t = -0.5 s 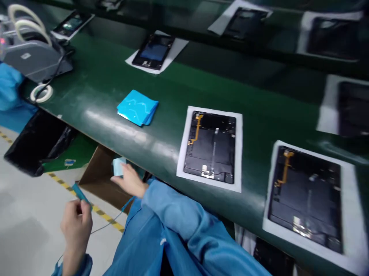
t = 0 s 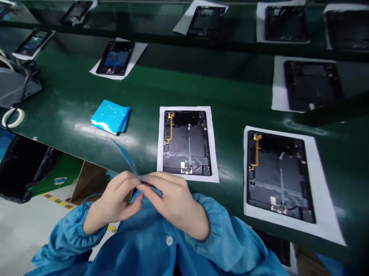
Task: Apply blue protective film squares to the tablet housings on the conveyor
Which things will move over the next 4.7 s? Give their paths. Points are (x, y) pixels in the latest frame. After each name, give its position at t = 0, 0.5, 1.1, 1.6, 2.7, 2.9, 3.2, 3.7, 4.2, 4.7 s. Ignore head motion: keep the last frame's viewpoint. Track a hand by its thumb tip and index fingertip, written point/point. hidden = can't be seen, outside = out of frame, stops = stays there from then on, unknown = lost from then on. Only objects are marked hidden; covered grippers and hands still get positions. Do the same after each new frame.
blue protective film square: (126, 157) (175, 151) (190, 140) (191, 140) (188, 136) (188, 137) (187, 136) (185, 135) (185, 134) (188, 136)
left hand: (136, 191)/(142, 190) (141, 142)/(132, 118) (167, 143)/(166, 146) (168, 144)/(168, 146) (168, 144)/(167, 147) (168, 143)/(167, 146) (168, 143)/(167, 146) (168, 143)/(167, 146) (167, 143)/(166, 148) (174, 146)/(183, 143)
right hand: (138, 184)/(135, 183) (204, 152)/(196, 152) (198, 142)/(208, 147) (204, 145)/(210, 150) (201, 144)/(208, 150) (201, 144)/(208, 150) (201, 144)/(208, 151) (200, 144)/(207, 150) (200, 145)/(206, 149) (199, 140)/(203, 142)

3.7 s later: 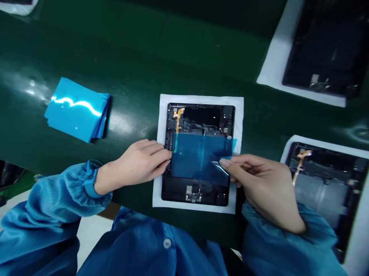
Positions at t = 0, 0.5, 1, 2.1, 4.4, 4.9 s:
black tablet housing on white sheet: (198, 154) (198, 154) outside stops
black tablet housing on white sheet: (326, 48) (326, 48) (326, 48) (326, 48) hidden (198, 16)
blue protective film square: (201, 157) (203, 157) (210, 165) (197, 165) outside outside
left hand: (168, 157)/(166, 159) (166, 157)/(166, 160) (176, 158)/(189, 153) (169, 166)/(180, 121) (151, 99)/(151, 89) (164, 79)/(159, 67)
right hand: (217, 160)/(223, 164) (216, 161)/(221, 162) (216, 155)/(217, 151) (183, 172)/(181, 147) unknown

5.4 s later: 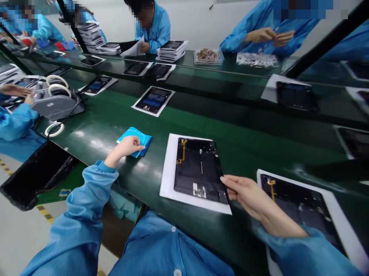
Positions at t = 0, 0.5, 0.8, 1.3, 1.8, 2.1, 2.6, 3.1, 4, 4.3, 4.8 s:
black tablet housing on white sheet: (199, 169) (200, 175) stops
blue protective film square: (134, 140) (133, 183) (101, 208) (125, 194) (193, 179) (206, 171) (206, 174) (206, 176) (204, 173) stops
pale blue film backing: hidden (143, 173) (119, 198) hidden hidden hidden hidden hidden hidden hidden hidden
left hand: (147, 144)/(138, 147) (132, 193)/(124, 202) (96, 212)/(90, 223) (125, 217)/(120, 224) (179, 173)/(180, 157) (179, 171)/(178, 173) (182, 184)/(180, 181) stops
right hand: (217, 175)/(221, 182) (122, 212)/(130, 190) (124, 208)/(126, 208) (115, 220)/(119, 213) (216, 182)/(206, 182) (214, 170)/(222, 175) (217, 175)/(222, 179) (217, 176)/(222, 180) (213, 174)/(220, 181) stops

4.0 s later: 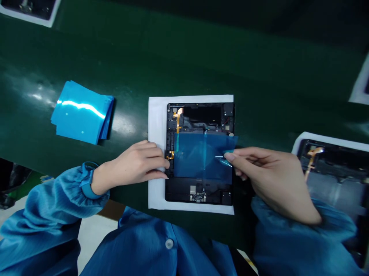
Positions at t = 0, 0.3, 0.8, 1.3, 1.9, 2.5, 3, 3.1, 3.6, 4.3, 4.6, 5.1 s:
blue protective film square: (204, 156) (203, 156) (203, 156) (202, 155) (203, 154) (204, 156) (211, 160) (211, 159) (195, 162) (196, 157) (196, 154) (224, 203)
left hand: (169, 177)/(166, 168) (170, 176)/(166, 169) (169, 176)/(166, 168) (173, 169)/(173, 155) (173, 162)/(172, 138) (167, 161)/(174, 149) (175, 156)/(184, 147) (185, 154)/(202, 147) (168, 170)/(172, 120) (170, 174)/(176, 121) (167, 173)/(174, 121) (181, 102)/(177, 90)
right hand: (219, 155)/(224, 156) (219, 154)/(224, 156) (219, 154)/(223, 157) (219, 155)/(221, 154) (218, 156)/(218, 152) (216, 154)/(214, 149) (227, 146)/(223, 141) (235, 140)/(228, 138) (183, 164)/(175, 143) (207, 169)/(199, 152) (217, 182)/(207, 169) (233, 152)/(232, 142)

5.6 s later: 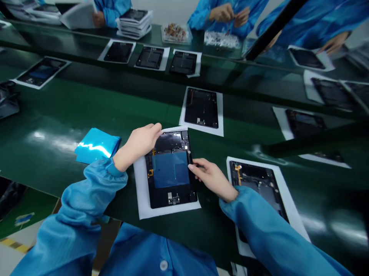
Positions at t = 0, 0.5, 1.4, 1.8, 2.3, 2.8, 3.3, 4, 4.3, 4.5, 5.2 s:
black tablet housing on white sheet: (171, 168) (147, 95) (133, 100) stops
black tablet housing on white sheet: (201, 107) (201, 107) (187, 120) (183, 166) (181, 183) (181, 183) (181, 183) (184, 164) (182, 166) (178, 172) (178, 171)
blue protective film square: (171, 169) (146, 92) (133, 101) stops
blue protective film square: (97, 146) (97, 146) (97, 146) (95, 151) (83, 239) outside (136, 202) (190, 162) (184, 165) (180, 170) (180, 173)
pale blue film backing: hidden hidden hidden hidden (95, 204) (68, 233) hidden hidden hidden hidden hidden
left hand: (158, 131)/(157, 134) (137, 135)/(135, 128) (114, 152)/(102, 151) (103, 141)/(93, 152) (86, 233)/(81, 246) outside (128, 190)/(126, 174) (159, 182)/(149, 183) (155, 185)/(151, 190) (151, 197)/(146, 204) (155, 182)/(156, 182)
right hand: (186, 165)/(187, 165) (158, 92)/(161, 98) (196, 124)/(198, 127) (196, 171)/(205, 173) (86, 246)/(99, 228) (43, 250)/(71, 231) (150, 190)/(147, 197) (200, 158)/(207, 161) (192, 162)/(199, 163) (189, 166)/(194, 167) (193, 171)/(195, 171)

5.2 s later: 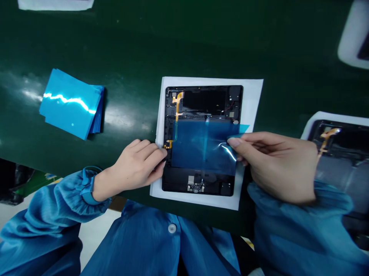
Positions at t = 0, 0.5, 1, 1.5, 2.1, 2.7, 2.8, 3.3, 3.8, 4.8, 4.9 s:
black tablet housing on white sheet: (201, 141) (201, 141) (200, 142) (200, 143) (196, 142) (196, 142) (196, 142) (196, 142) (196, 142) (195, 145) (196, 141)
blue protective film square: (206, 146) (205, 146) (204, 146) (203, 146) (202, 144) (199, 147) (195, 139) (191, 141) (194, 140) stops
left hand: (163, 158)/(164, 157) (161, 157)/(163, 157) (161, 157)/(163, 157) (162, 157)/(163, 157) (177, 149)/(181, 140) (182, 142)/(207, 124) (175, 146)/(188, 107) (169, 160)/(177, 108) (169, 161)/(175, 108) (187, 82)/(183, 86) (185, 75)/(181, 81)
right hand: (227, 140)/(230, 139) (225, 140)/(229, 139) (222, 138)/(225, 139) (221, 138)/(225, 138) (217, 139)/(223, 137) (217, 144)/(209, 137) (186, 158)/(180, 143) (186, 151)/(181, 128) (210, 166)/(205, 146) (231, 151)/(233, 141) (232, 150)/(229, 143)

